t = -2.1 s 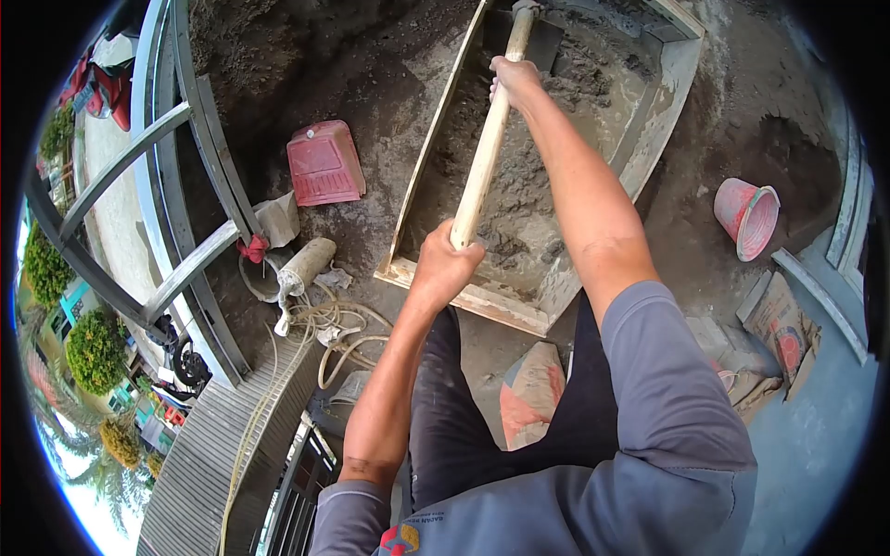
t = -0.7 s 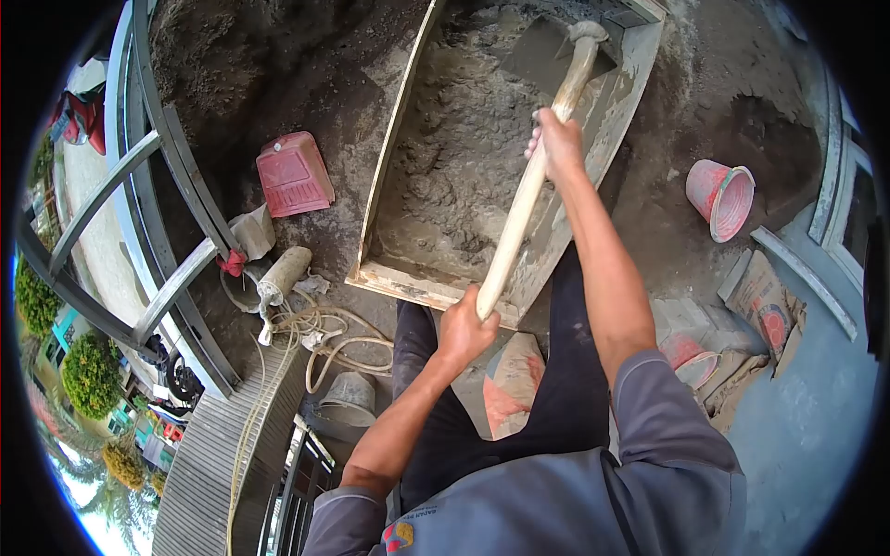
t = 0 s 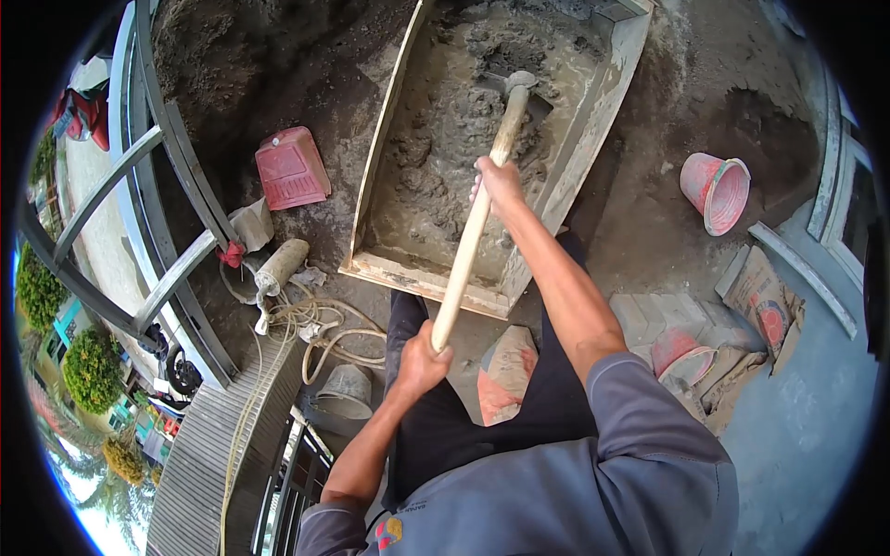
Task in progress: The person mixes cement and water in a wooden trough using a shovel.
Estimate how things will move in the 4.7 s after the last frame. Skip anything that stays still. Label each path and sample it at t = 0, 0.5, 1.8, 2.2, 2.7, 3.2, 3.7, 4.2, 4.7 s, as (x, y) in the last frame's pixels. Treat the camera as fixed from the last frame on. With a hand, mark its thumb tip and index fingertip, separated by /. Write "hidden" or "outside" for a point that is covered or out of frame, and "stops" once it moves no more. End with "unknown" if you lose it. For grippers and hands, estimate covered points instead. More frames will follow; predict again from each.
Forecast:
wooden-handled shovel (hoe): (488, 188) (455, 224) (553, 174) (520, 215) (462, 266) (503, 219) (503, 261) (498, 272) (523, 259)
left hand: (447, 346)/(437, 335) (420, 366)/(411, 357) (554, 305)/(537, 292) (462, 363)/(454, 345) (397, 409)/(390, 401) (469, 355)/(459, 344) (491, 385)/(481, 376) (506, 383)/(491, 374) (535, 409)/(516, 389)
right hand: (478, 163)/(482, 169) (449, 196)/(452, 203) (534, 139)/(538, 143) (516, 174)/(518, 182) (449, 251)/(453, 254) (497, 182)/(499, 188) (494, 230)/(496, 238) (485, 244)/(490, 248) (509, 216)/(514, 220)

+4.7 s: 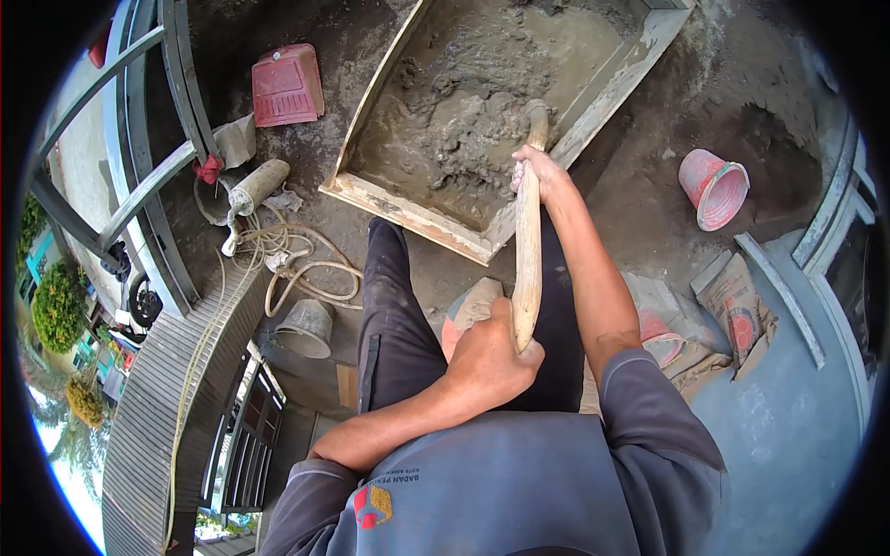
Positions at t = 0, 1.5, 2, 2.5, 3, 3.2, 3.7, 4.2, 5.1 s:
wooden-handled shovel (hoe): (528, 192) (409, 138) (377, 174) (376, 201) (416, 185) (440, 184) (447, 169) (443, 147) (365, 189)
left hand: (529, 346)/(508, 323) (364, 271)/(358, 262) (343, 301)/(339, 291) (360, 322)/(353, 311) (428, 316)/(410, 307) (430, 344)/(410, 327) (363, 267)/(363, 256) (382, 275)/(376, 267) (329, 311)/(325, 303)
right hand: (513, 154)/(518, 159) (413, 100)/(415, 109) (381, 138)/(383, 147) (375, 165)/(378, 171) (406, 154)/(414, 158) (439, 147)/(446, 153) (435, 150)/(437, 155) (448, 118)/(449, 123) (368, 155)/(369, 161)

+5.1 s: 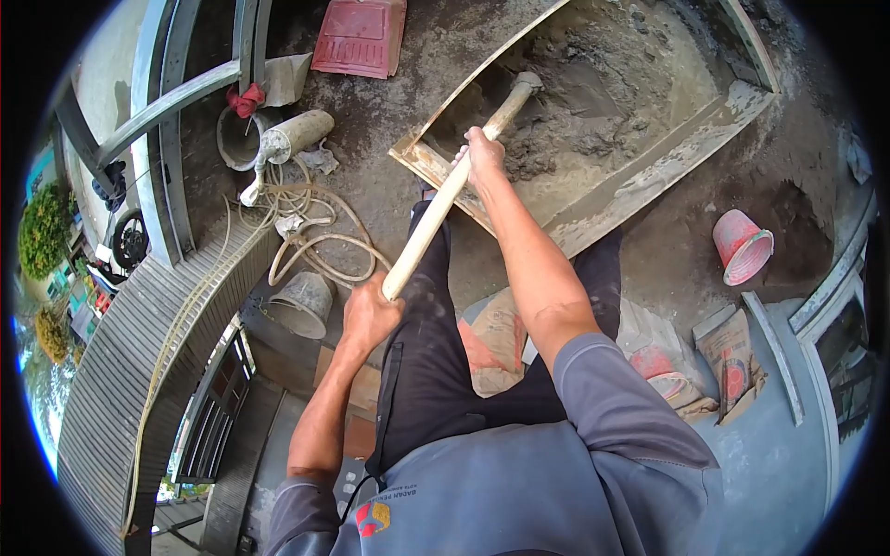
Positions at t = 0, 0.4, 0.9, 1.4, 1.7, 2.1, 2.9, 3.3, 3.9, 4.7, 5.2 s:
wooden-handled shovel (hoe): (467, 167) (488, 177) (597, 206) (534, 205) (533, 196) (566, 177) (531, 203) (572, 217) (570, 193) (664, 180) (599, 212)
left hand: (395, 299)/(388, 288) (473, 320)/(455, 303) (581, 406)/(562, 375) (392, 286)/(395, 278) (430, 325)/(427, 312) (498, 301)/(490, 291) (514, 335)/(499, 322) (598, 346)/(574, 336) (435, 272)/(439, 265) (571, 300)/(565, 281) (545, 334)/(536, 323)
right hand: (467, 130)/(465, 138) (475, 141)/(476, 146) (571, 154)/(578, 164) (529, 190)/(527, 194) (532, 174)/(531, 180) (568, 141)/(567, 148) (514, 174)/(517, 178) (543, 180)/(548, 186) (567, 172)/(567, 178) (667, 144)/(666, 151) (594, 182)/(593, 190)

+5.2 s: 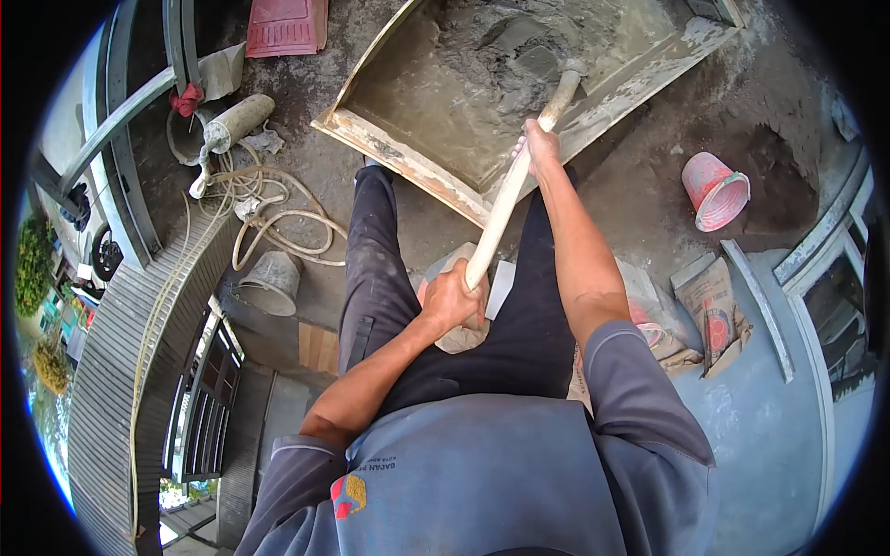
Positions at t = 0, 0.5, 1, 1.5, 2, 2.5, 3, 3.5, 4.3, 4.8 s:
wooden-handled shovel (hoe): (527, 153) (498, 180) (520, 188) (455, 151) (429, 171) (652, 49) (631, 36) (542, 95) (557, 67) (544, 99)
left hand: (476, 287)/(466, 276) (468, 313)/(452, 295) (529, 332)/(503, 317) (333, 243)/(334, 235) (347, 318)/(340, 310) (540, 162)/(528, 146) (533, 114)/(527, 104) (432, 219)/(425, 209) (462, 195)/(455, 182) (470, 251)/(456, 243)
right hand: (523, 123)/(524, 131) (489, 152)/(489, 160) (502, 150)/(508, 156) (442, 135)/(444, 137) (422, 143)/(423, 151) (652, 18)/(649, 25) (640, 11)/(636, 20) (541, 74)/(542, 82) (554, 45)/(555, 52) (537, 74)/(534, 82)

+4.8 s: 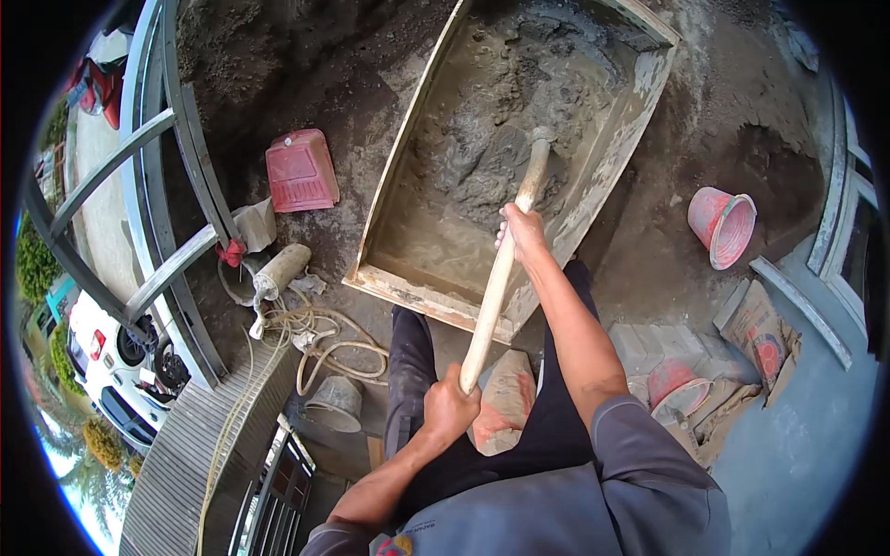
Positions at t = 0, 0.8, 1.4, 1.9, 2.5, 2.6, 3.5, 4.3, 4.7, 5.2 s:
wooden-handled shovel (hoe): (510, 236) (504, 80) (498, 220) (609, 121) (462, 263) (459, 276) (523, 144) (415, 302) (451, 241) (522, 72)
left hand: (473, 383)/(461, 379) (419, 181)/(422, 174) (427, 348)/(424, 342) (592, 243)/(574, 230) (375, 386)/(366, 375) (375, 411)/(365, 400) (533, 273)/(512, 261) (361, 391)/(359, 384) (424, 378)/(414, 368) (504, 191)/(487, 186)
right hand: (504, 208)/(504, 216) (513, 51)/(513, 62) (496, 196)/(496, 203) (595, 83)/(595, 87) (448, 253)/(460, 253) (438, 269)/(451, 268) (504, 113)/(507, 114) (400, 287)/(403, 288) (454, 209)/(456, 215) (512, 35)/(514, 41)

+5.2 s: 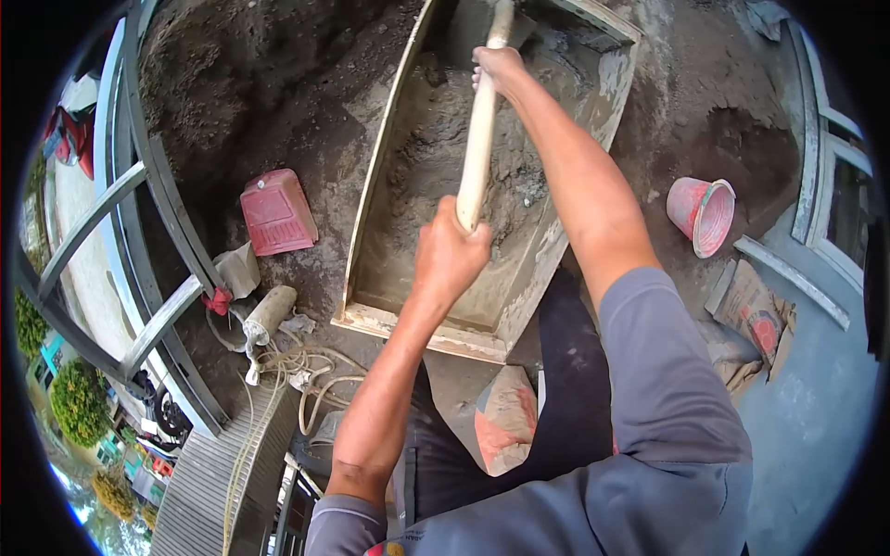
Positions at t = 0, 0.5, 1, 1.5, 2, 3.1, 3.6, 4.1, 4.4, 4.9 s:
wooden-handled shovel (hoe): (485, 95) (442, 223) (414, 315) (420, 320) (579, 155) (523, 274) (444, 339) (457, 299) (541, 246) (518, 104)
left hand: (480, 224)/(462, 220) (475, 352)/(458, 345) (357, 433)/(350, 422) (385, 446)/(378, 439) (573, 304)/(550, 300) (528, 401)/(499, 399) (360, 422)/(352, 411) (418, 432)/(407, 430) (501, 418)/(486, 405) (448, 207)/(443, 195)
right hand: (472, 55)/(475, 60) (420, 201)/(424, 202) (401, 304)/(406, 304) (410, 299)/(417, 301) (563, 115)/(567, 123) (505, 236)/(508, 238) (419, 342)/(421, 342) (445, 282)/(453, 283) (527, 227)/(533, 231) (523, 73)/(523, 83)

